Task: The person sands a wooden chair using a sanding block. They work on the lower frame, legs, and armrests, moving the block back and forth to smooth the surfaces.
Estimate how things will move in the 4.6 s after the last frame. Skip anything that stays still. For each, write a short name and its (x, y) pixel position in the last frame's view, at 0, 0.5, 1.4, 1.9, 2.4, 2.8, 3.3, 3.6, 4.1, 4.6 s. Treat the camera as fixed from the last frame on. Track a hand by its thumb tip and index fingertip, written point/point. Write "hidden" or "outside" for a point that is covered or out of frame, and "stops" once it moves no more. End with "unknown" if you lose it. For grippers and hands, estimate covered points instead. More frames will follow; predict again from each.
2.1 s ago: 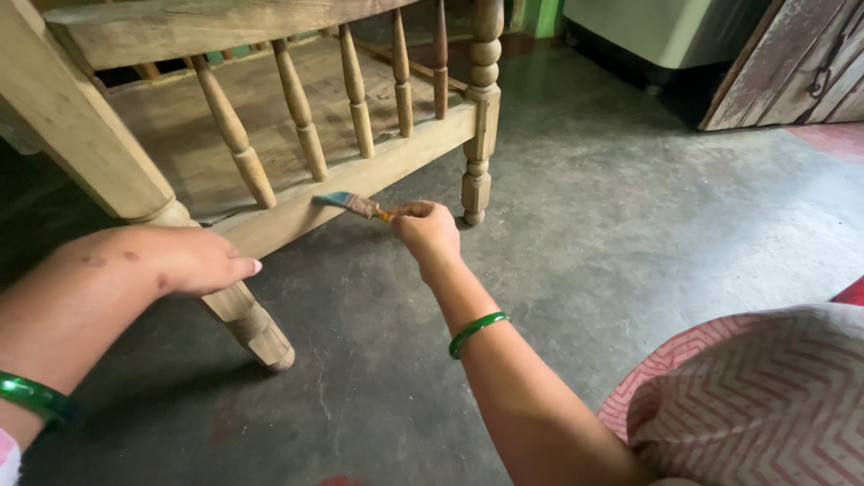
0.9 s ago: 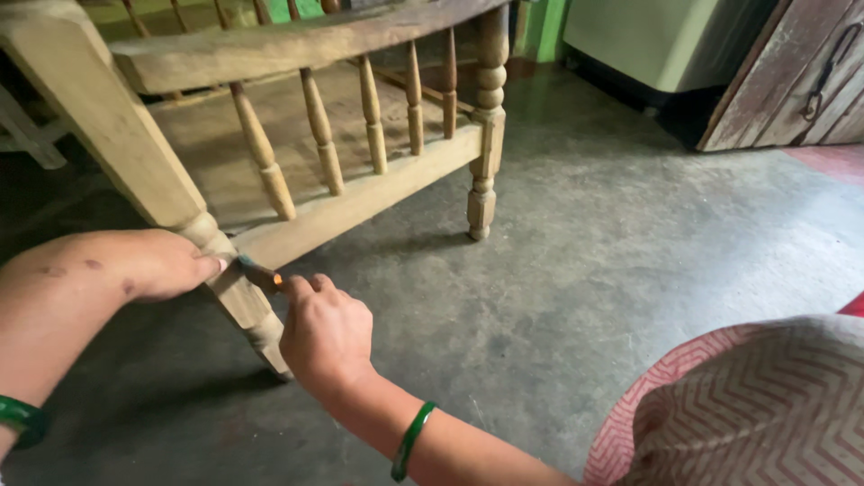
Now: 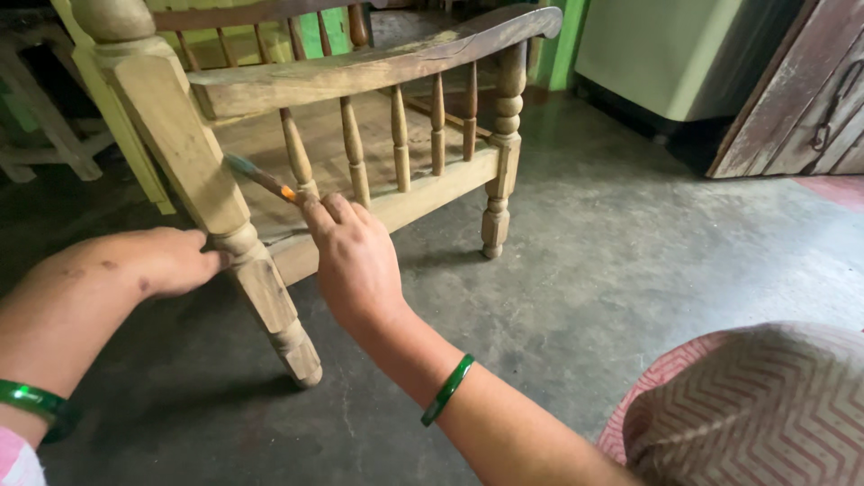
small paintbrush with blue bristles and orange handle: (269, 182) (315, 237) (351, 209) (372, 225) (370, 237) (344, 263) (365, 260) (393, 234) (358, 258) (446, 216)
left hand: (225, 257)/(198, 245) (240, 265)/(217, 256) (270, 247)/(259, 248) (281, 247)/(269, 247) (308, 214)/(309, 214) (315, 207)/(318, 208) (314, 218)/(317, 215) (324, 219)/(328, 215) (335, 217)/(341, 210) (323, 212)/(327, 207)
right hand: (327, 237)/(303, 200) (347, 268)/(337, 255) (382, 233)/(374, 216) (397, 245)/(383, 231) (397, 249)/(384, 238) (383, 261)/(372, 256) (401, 266)/(391, 261) (428, 238)/(421, 236) (382, 264)/(375, 261) (464, 229)/(460, 228)

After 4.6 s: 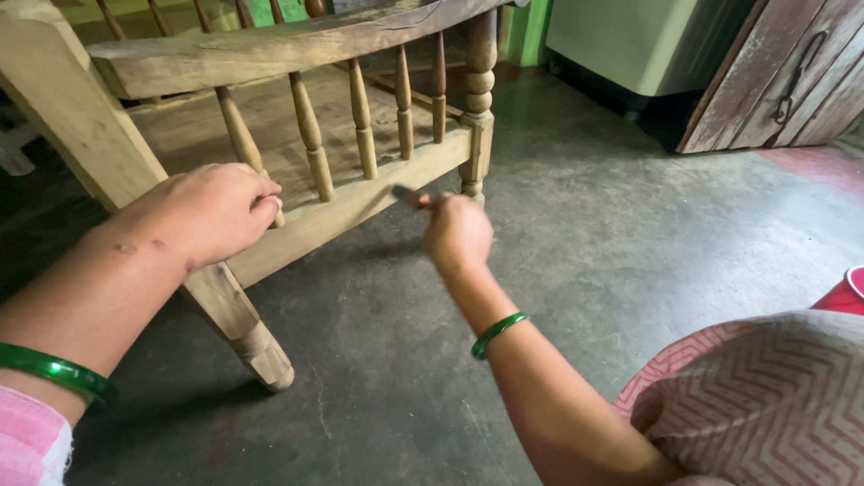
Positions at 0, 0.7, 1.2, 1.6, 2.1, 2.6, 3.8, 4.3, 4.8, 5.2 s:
small paintbrush with blue bristles and orange handle: (416, 200) (403, 188) (320, 230) (298, 249) (262, 242) (254, 246) (335, 188) (319, 205) (412, 146) (412, 181)
left hand: (272, 203)/(279, 196) (257, 199)/(265, 192) (260, 190)/(268, 183) (232, 203)/(242, 183) (184, 201)/(203, 180) (209, 196)/(226, 174) (279, 168)/(293, 149) (334, 145)/(343, 127) (385, 130)/(390, 113) (406, 161)/(406, 137)
right hand: (435, 213)/(431, 212) (423, 206)/(420, 205) (360, 234)/(352, 231) (331, 266)/(320, 259) (306, 253)/(292, 244) (296, 257)/(279, 246) (372, 207)/(349, 189) (353, 205)/(321, 203) (442, 145)/(428, 144) (432, 186)/(412, 181)

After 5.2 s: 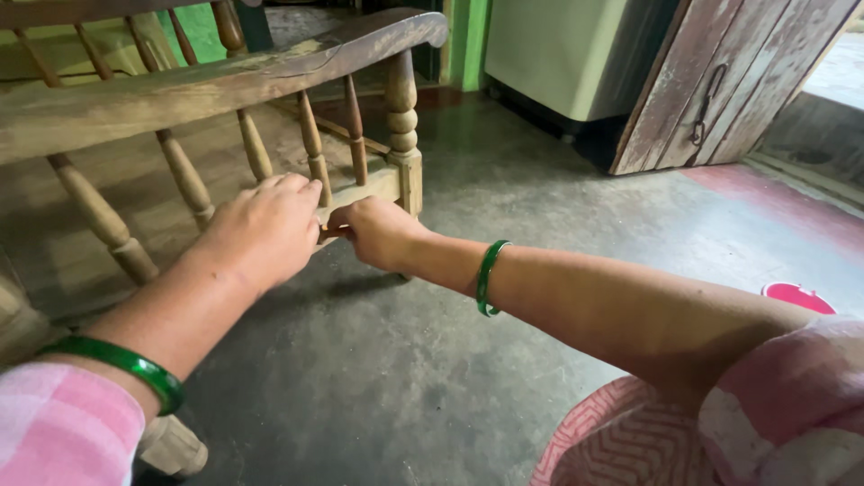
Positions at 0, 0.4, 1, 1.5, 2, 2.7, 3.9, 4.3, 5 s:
small paintbrush with blue bristles and orange handle: (332, 232) (324, 244) (360, 215) (383, 201) (304, 279) (289, 276) (337, 228) (237, 321) (125, 346)
left hand: (315, 217)/(316, 189) (306, 231)/(310, 192) (312, 228)/(316, 196) (310, 233)/(312, 202) (330, 217)/(312, 191) (286, 235)/(269, 217) (208, 274)/(191, 261) (181, 272)/(163, 265) (67, 307)/(66, 279)
right hand: (355, 236)/(333, 232) (347, 237)/(333, 232) (403, 231)/(384, 220) (418, 208)/(393, 203) (352, 278)/(325, 267) (343, 278)/(301, 273) (382, 242)/(376, 227) (310, 313)/(260, 303) (217, 355)/(171, 327)

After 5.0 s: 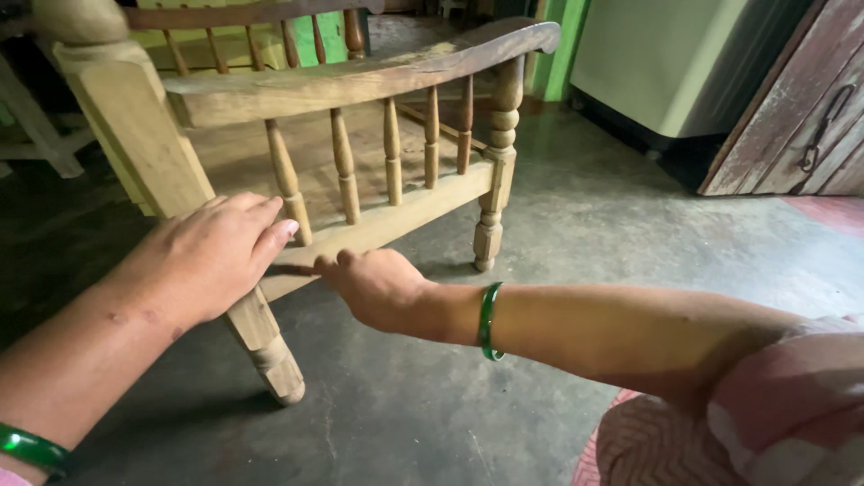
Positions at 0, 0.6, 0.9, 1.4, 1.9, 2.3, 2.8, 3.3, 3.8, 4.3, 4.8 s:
small paintbrush with blue bristles and orange handle: (294, 270) (273, 224) (263, 259) (252, 241) (214, 248) (175, 115) (131, 56) outside outside outside outside
left hand: (285, 227)/(276, 210) (264, 202)/(249, 165) (257, 201)/(240, 161) (235, 183)/(213, 138) (199, 159)/(168, 119) (144, 84)/(90, 14) (125, 78)/(60, 13) outside outside outside outside
right hand: (355, 289)/(324, 263) (297, 249)/(293, 239) (285, 264)/(290, 265) (285, 244)/(281, 242) (285, 254)/(244, 241) (255, 175)/(192, 121) (224, 161)/(163, 112) (202, 78)/(138, 15) (178, 62)/(138, 22) outside (227, 52)/(218, 24)

